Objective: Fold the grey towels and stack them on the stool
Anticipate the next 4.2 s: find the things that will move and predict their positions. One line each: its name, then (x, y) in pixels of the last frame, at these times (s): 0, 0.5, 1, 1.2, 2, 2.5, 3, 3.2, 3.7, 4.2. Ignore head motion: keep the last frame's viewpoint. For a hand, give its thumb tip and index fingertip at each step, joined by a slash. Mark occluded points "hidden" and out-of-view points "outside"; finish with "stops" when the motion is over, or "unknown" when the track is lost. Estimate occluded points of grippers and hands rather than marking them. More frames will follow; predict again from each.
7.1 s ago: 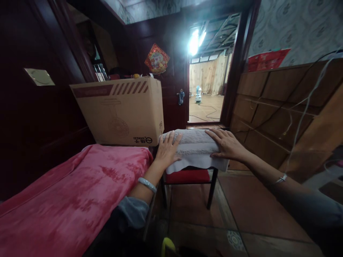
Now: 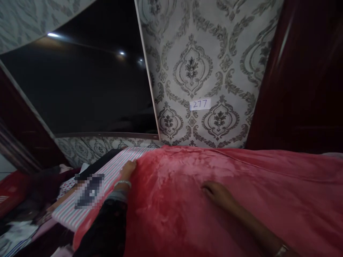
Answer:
pink fleece blanket: (225, 200) (225, 200) (216, 191) (213, 188) (212, 193) (215, 190) (214, 190) (215, 190) (212, 194) (212, 194)
left hand: (135, 159)/(133, 163) (143, 153)/(143, 151) unknown
right hand: (206, 191)/(201, 194) (201, 186)/(198, 189) (201, 186)/(198, 189) (200, 186)/(198, 188) (200, 185)/(198, 190) (201, 185)/(198, 189) (200, 184)/(198, 189) (200, 184)/(198, 189) (201, 184)/(198, 190) (199, 181)/(197, 182)

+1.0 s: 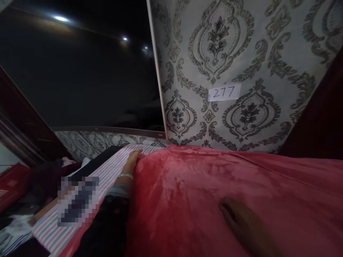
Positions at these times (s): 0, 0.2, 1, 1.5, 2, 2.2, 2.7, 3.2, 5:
pink fleece blanket: (234, 203) (232, 200) (228, 204) (231, 199) (229, 198) (229, 198) (224, 200) (224, 200) (260, 221)
right hand: (224, 206)/(218, 208) (223, 207)/(218, 207) (224, 206)/(219, 210) (225, 206)/(218, 210) (224, 205)/(218, 209) (224, 205)/(218, 209) (223, 204)/(219, 210) (221, 199)/(217, 198) unknown

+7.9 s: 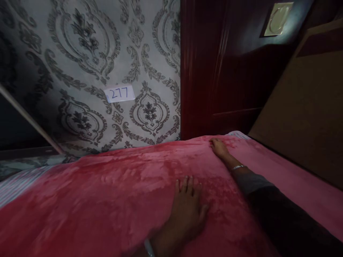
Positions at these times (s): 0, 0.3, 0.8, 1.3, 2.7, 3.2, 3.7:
left hand: (208, 204)/(203, 183) (187, 190)/(183, 173) (145, 157)/(141, 151) (179, 177)/(178, 164) (133, 195)/(138, 180) (61, 190)/(65, 180) (50, 184)/(48, 186)
right hand: (212, 144)/(210, 141) (204, 158)/(201, 150) (202, 158)/(200, 150) (208, 151)/(210, 144) (189, 193)/(185, 177) unknown

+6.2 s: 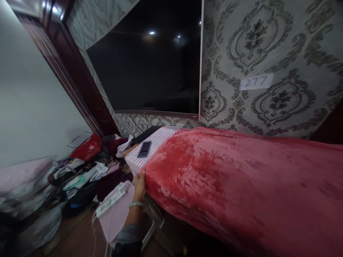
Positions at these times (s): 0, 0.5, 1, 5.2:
pink fleece blanket: (247, 189) (273, 179) stops
left hand: (144, 169)/(145, 172) (158, 165)/(155, 157) (173, 167)/(170, 159) unknown

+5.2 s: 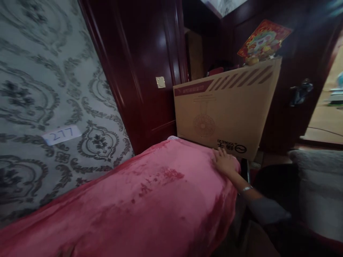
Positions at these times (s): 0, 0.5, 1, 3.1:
right hand: (212, 158)/(213, 152) (197, 175)/(195, 167) (197, 176)/(194, 167) (211, 158)/(208, 151)

